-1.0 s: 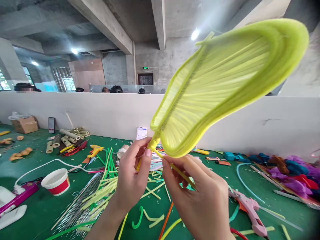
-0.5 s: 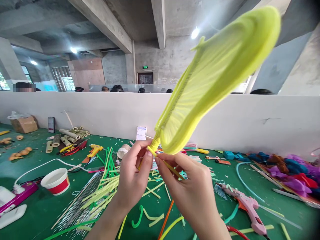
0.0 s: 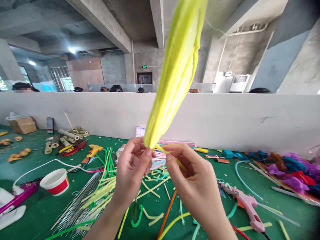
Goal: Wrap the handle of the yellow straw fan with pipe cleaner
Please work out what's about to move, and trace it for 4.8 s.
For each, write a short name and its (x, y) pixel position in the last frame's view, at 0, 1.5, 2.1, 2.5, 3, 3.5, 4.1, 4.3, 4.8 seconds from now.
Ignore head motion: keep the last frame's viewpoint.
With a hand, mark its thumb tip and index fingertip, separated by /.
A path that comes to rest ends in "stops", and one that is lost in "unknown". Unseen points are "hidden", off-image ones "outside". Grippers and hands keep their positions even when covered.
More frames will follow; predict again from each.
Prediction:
yellow straw fan: (175, 80) (180, 79) (169, 97) (168, 87) (180, 104) (204, 104) (188, 89) (189, 83) (201, 85)
yellow pipe cleaner: (175, 160) (175, 161) (177, 183) (174, 165) (183, 188) (175, 152) (175, 156) (176, 157) (168, 151)
left hand: (151, 148)/(150, 146) (150, 148)/(151, 149) (152, 154)/(154, 153) (153, 151)/(153, 145) (155, 154)/(155, 147) (161, 153)/(163, 146) (158, 148)/(159, 146) (156, 148)/(157, 146) (163, 155)/(168, 159)
right hand: (166, 156)/(161, 153) (164, 156)/(159, 158) (160, 154)/(160, 156) (154, 164)/(151, 154) (159, 158)/(156, 156) (162, 152)/(162, 146) (161, 149)/(159, 149) (160, 149)/(157, 149) (166, 158)/(156, 157)

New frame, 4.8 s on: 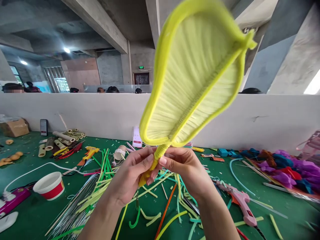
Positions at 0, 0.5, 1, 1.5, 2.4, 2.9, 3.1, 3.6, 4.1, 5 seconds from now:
yellow straw fan: (193, 87) (190, 104) (188, 96) (204, 91) (183, 110) (172, 101) (171, 99) (177, 90) (172, 89) (199, 99)
yellow pipe cleaner: (162, 151) (163, 144) (158, 143) (155, 144) (163, 144) (171, 155) (170, 156) (172, 156) (156, 146) (162, 141)
left hand: (159, 155)/(164, 158) (165, 153)/(164, 155) (157, 148)/(160, 156) (153, 153)/(159, 158) (158, 147)/(162, 157) (153, 147)/(156, 149) (152, 146)/(155, 147) (152, 147)/(155, 150) (152, 146)/(153, 153) (162, 151)/(159, 149)
right hand: (161, 157)/(151, 157) (160, 149)/(162, 151) (159, 147)/(158, 150) (154, 149)/(153, 147) (161, 150)/(163, 150) (157, 146)/(157, 149) (157, 148)/(156, 153) (159, 148)/(157, 154) (156, 148)/(156, 152) (164, 144)/(159, 142)

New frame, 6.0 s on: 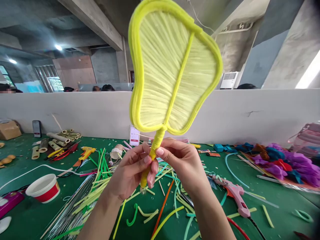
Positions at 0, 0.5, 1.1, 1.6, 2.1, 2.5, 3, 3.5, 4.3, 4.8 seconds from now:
yellow straw fan: (173, 77) (185, 96) (193, 83) (181, 83) (181, 90) (166, 94) (185, 82) (175, 104) (159, 105) (168, 83)
yellow pipe cleaner: (156, 146) (154, 143) (157, 141) (156, 144) (161, 142) (159, 147) (160, 143) (161, 147) (158, 143) (158, 149)
left hand: (153, 155)/(156, 156) (154, 152)/(157, 153) (152, 152)/(156, 153) (153, 151)/(159, 157) (163, 157)/(160, 153) (159, 159)/(163, 160) (164, 161)/(159, 154) (158, 162)/(164, 168) (163, 161)/(163, 156) (155, 167)/(160, 166)
right hand: (155, 148)/(153, 147) (153, 147)/(155, 147) (152, 146)/(155, 148) (155, 147)/(154, 147) (157, 148)/(161, 147) (158, 151)/(159, 154) (156, 147)/(160, 145) (159, 150)/(155, 152) (154, 148)/(158, 151) (158, 155)/(160, 156)

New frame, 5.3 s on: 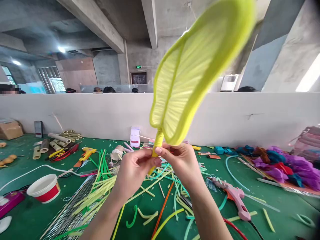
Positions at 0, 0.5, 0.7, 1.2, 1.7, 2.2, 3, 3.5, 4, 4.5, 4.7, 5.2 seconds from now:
yellow straw fan: (185, 80) (165, 110) (185, 96) (172, 94) (170, 87) (195, 93) (167, 96) (161, 85) (188, 87) (176, 101) (176, 101) (129, 92)
yellow pipe cleaner: (158, 145) (159, 144) (158, 144) (159, 151) (157, 147) (160, 144) (158, 144) (153, 149) (158, 149) (152, 146) (150, 145) hidden
left hand: (161, 157)/(162, 156) (162, 159)/(163, 156) (160, 155)/(161, 152) (154, 169)/(163, 174) (163, 158)/(165, 155) (162, 156)/(162, 153) (163, 159)/(165, 156) (156, 154)/(162, 158) (159, 163)/(159, 152) (157, 156)/(158, 151) (150, 147)/(156, 150) (122, 134)/(125, 140)
right hand: (154, 149)/(157, 152) (155, 147)/(156, 151) (154, 146)/(157, 151) (159, 155)/(156, 156) (156, 147)/(159, 151) (155, 147)/(159, 150) (154, 148)/(157, 150) (155, 147)/(157, 154) (154, 154)/(155, 154) (151, 146)/(151, 150) (148, 147)/(148, 150) (139, 154)/(140, 159)

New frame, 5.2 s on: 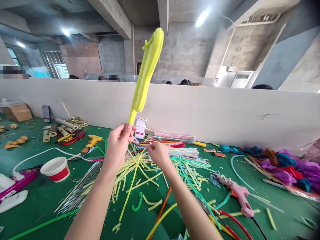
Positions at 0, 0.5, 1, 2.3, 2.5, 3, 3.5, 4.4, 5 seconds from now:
yellow straw fan: (145, 77) (159, 73) (193, 63) (207, 58) (208, 60) (216, 63) (222, 56) (217, 79) (206, 56)
yellow pipe cleaner: (132, 183) (137, 173) hidden (176, 145) (184, 143) (186, 143) (182, 141) (195, 137) (176, 131)
left hand: (135, 122)/(137, 130) (140, 125)/(142, 129) (142, 127)/(145, 125) (156, 135)/(154, 134) (154, 135)/(154, 133) (156, 136)/(158, 134) (157, 135)/(154, 137) (157, 133)/(155, 134) (158, 134)/(157, 133)
right hand: (147, 144)/(147, 149) (149, 145)/(150, 138) (161, 135)/(155, 127) (158, 139)/(161, 146) (163, 139)/(164, 143) (164, 140)/(161, 141) (161, 137)/(160, 140) (158, 134)/(159, 136) (160, 136)/(160, 136)

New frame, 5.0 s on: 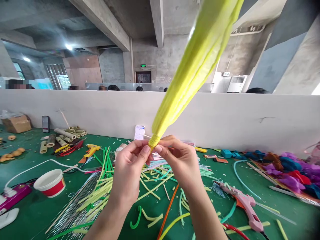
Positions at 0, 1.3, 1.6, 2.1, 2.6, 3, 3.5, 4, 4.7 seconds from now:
yellow straw fan: (193, 70) (208, 103) (192, 75) (164, 62) (180, 81) (182, 92) (230, 89) (180, 88) (188, 78)
yellow pipe cleaner: (161, 146) (178, 177) (167, 151) (210, 184) (169, 155) (157, 142) (175, 151) (176, 172) (191, 179)
left hand: (152, 144)/(152, 143) (155, 151)/(158, 144) (154, 146)/(159, 148) (151, 143)/(155, 143) (152, 142)/(155, 153) (154, 143)/(155, 132) (151, 154)/(156, 141) (164, 150)/(172, 153) (162, 154)/(171, 165)
right hand: (154, 146)/(154, 147) (159, 145)/(161, 151) (155, 146)/(154, 146) (159, 150)/(152, 150) (154, 144)/(155, 147) (155, 144)/(150, 145) (159, 143)/(159, 149) (161, 143)/(160, 147) (167, 148)/(166, 151)

